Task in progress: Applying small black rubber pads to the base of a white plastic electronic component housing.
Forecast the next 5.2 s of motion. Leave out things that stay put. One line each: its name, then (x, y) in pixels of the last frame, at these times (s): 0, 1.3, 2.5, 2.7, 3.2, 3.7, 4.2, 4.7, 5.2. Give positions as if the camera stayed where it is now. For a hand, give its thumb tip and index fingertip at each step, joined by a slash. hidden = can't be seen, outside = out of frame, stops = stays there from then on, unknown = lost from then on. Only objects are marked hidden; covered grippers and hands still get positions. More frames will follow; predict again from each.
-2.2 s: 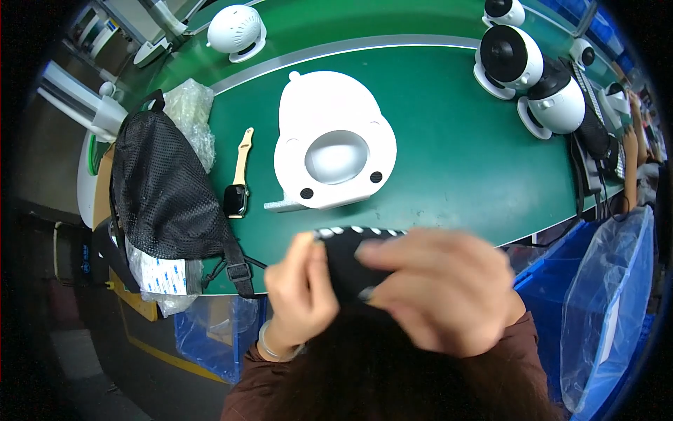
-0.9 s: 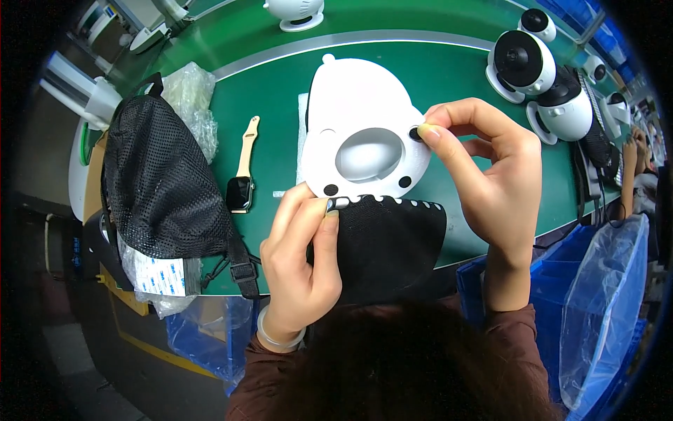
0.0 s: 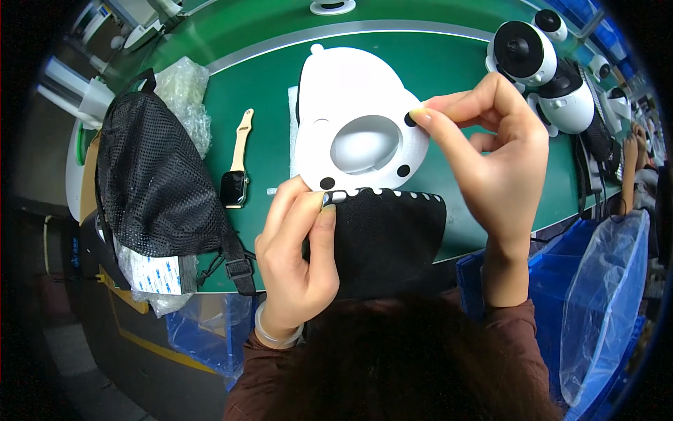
white round housing with black face: (357, 121) (361, 127) (361, 114) (363, 114) (363, 116) (339, 131) (335, 134) (341, 137) (390, 76)
black sheet of rubber pads: (385, 240) (369, 276) (373, 239) (374, 238) (374, 239) (372, 241) (369, 244) (372, 244) (367, 239)
small black rubber pad: hidden (359, 244) (332, 127) (331, 128) (327, 126) (327, 126) (327, 126) (327, 126) hidden
left hand: (322, 208)/(326, 201) (328, 254)/(332, 242) (332, 204)/(329, 190) (334, 204)/(331, 189) (328, 205)/(323, 194) (307, 211)/(305, 205) (303, 212)/(302, 205) (305, 215)/(305, 210) (318, 235)/(320, 220)
right hand: (424, 112)/(441, 111) (385, 248)/(386, 237) (360, 121)/(362, 113) (362, 121)/(364, 112) (352, 119)/(354, 82) (406, 144)/(396, 118) (402, 145)/(392, 129) (397, 114)/(382, 114) (335, 16)/(341, 3)

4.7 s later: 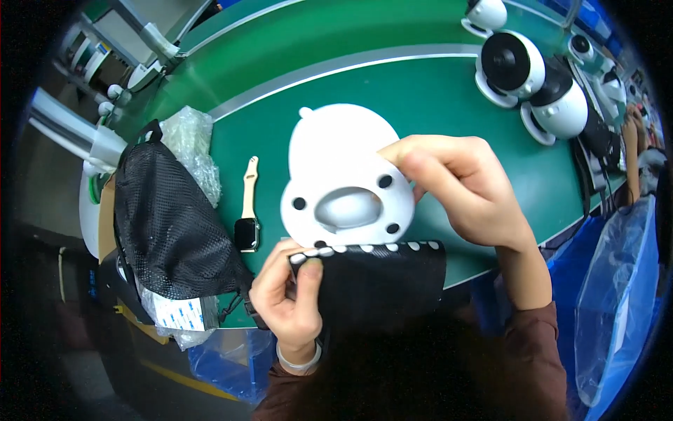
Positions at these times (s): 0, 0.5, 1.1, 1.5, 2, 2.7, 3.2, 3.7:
white round housing with black face: (345, 177) (387, 109) (278, 46) (331, 24) (336, 22) stops
black sheet of rubber pads: (376, 282) (371, 279) (381, 279) (380, 264) (367, 277) (354, 277) (352, 271) (349, 269)
left hand: (314, 261)/(313, 255) (327, 276)/(328, 263) (352, 278)/(352, 262) (358, 265)/(357, 254) (340, 263)/(346, 248) (301, 258)/(309, 249) (295, 260)/(296, 248) (293, 258)/(293, 248)
right hand: (384, 172)/(373, 168) (318, 74)/(323, 58) (299, 45)/(288, 47) (345, 42)/(325, 44) unknown

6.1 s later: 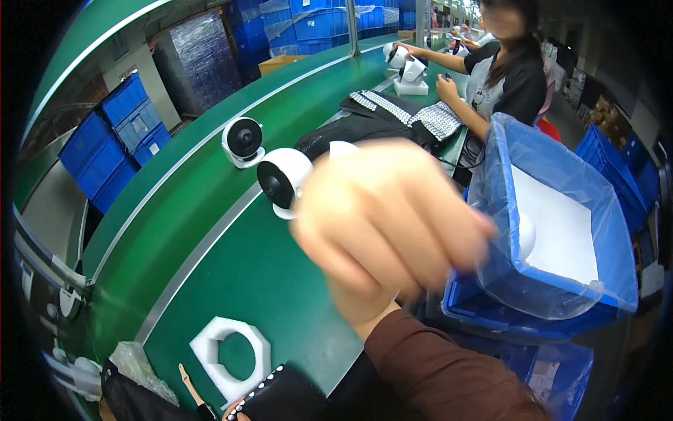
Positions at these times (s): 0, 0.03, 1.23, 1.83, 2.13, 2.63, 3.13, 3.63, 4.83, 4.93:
left hand: (240, 412)/(234, 404) (240, 414)/(233, 406) (244, 416)/(242, 406) (240, 413)/(237, 404) (252, 407)/(248, 399) (255, 406)/(249, 397) (255, 405)/(248, 396) (257, 405)/(252, 397) (248, 414)/(240, 403) (249, 414)/(241, 404)
right hand: (473, 260)/(445, 289) (439, 225)/(408, 258) (218, 201)/(228, 214) (209, 226)/(221, 229) (223, 204)/(237, 213) (218, 215)/(235, 223) (202, 230)/(205, 228) (108, 368)/(97, 353) (192, 227)/(201, 238) (193, 229)/(202, 239)

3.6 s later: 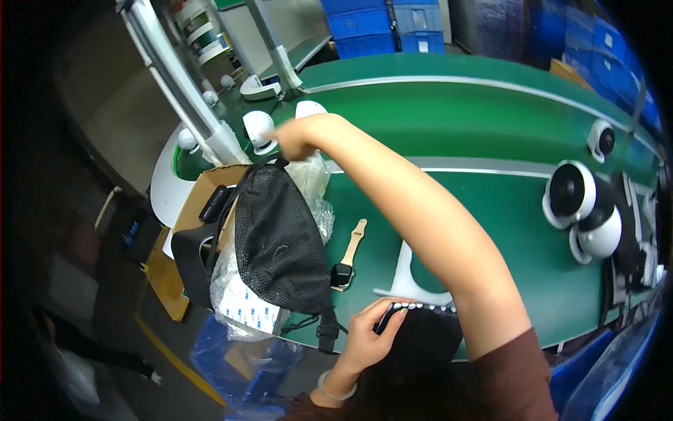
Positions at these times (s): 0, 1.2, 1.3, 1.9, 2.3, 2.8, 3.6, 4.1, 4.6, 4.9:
white round housing with black face: (310, 112) (310, 112) (310, 112) (310, 112) (375, 118) (416, 167) (438, 257) stops
black sheet of rubber pads: (426, 335) (417, 330) (418, 332) (435, 333) (431, 335) (429, 333) (430, 338) (438, 350) (436, 347) (431, 325)
small black rubber pad: hidden hidden hidden hidden hidden hidden hidden (441, 334) (436, 328) (427, 334)
left hand: (401, 311)/(406, 302) (388, 310)/(390, 296) (389, 312)/(392, 298) (407, 325)/(411, 316) (409, 336)/(414, 323) (406, 328)/(413, 316) (393, 317)/(395, 307) (421, 337)/(427, 329) (421, 331)/(425, 324) (413, 317)/(409, 308)
right hand: (286, 155)/(282, 136) (469, 137)/(465, 150) (469, 139)/(466, 152) (441, 150)/(439, 151) (382, 155)/(382, 137) (419, 140)/(434, 139) (455, 304)/(468, 246) (453, 336)/(458, 329) (449, 331)/(452, 324) (441, 332)/(443, 326)

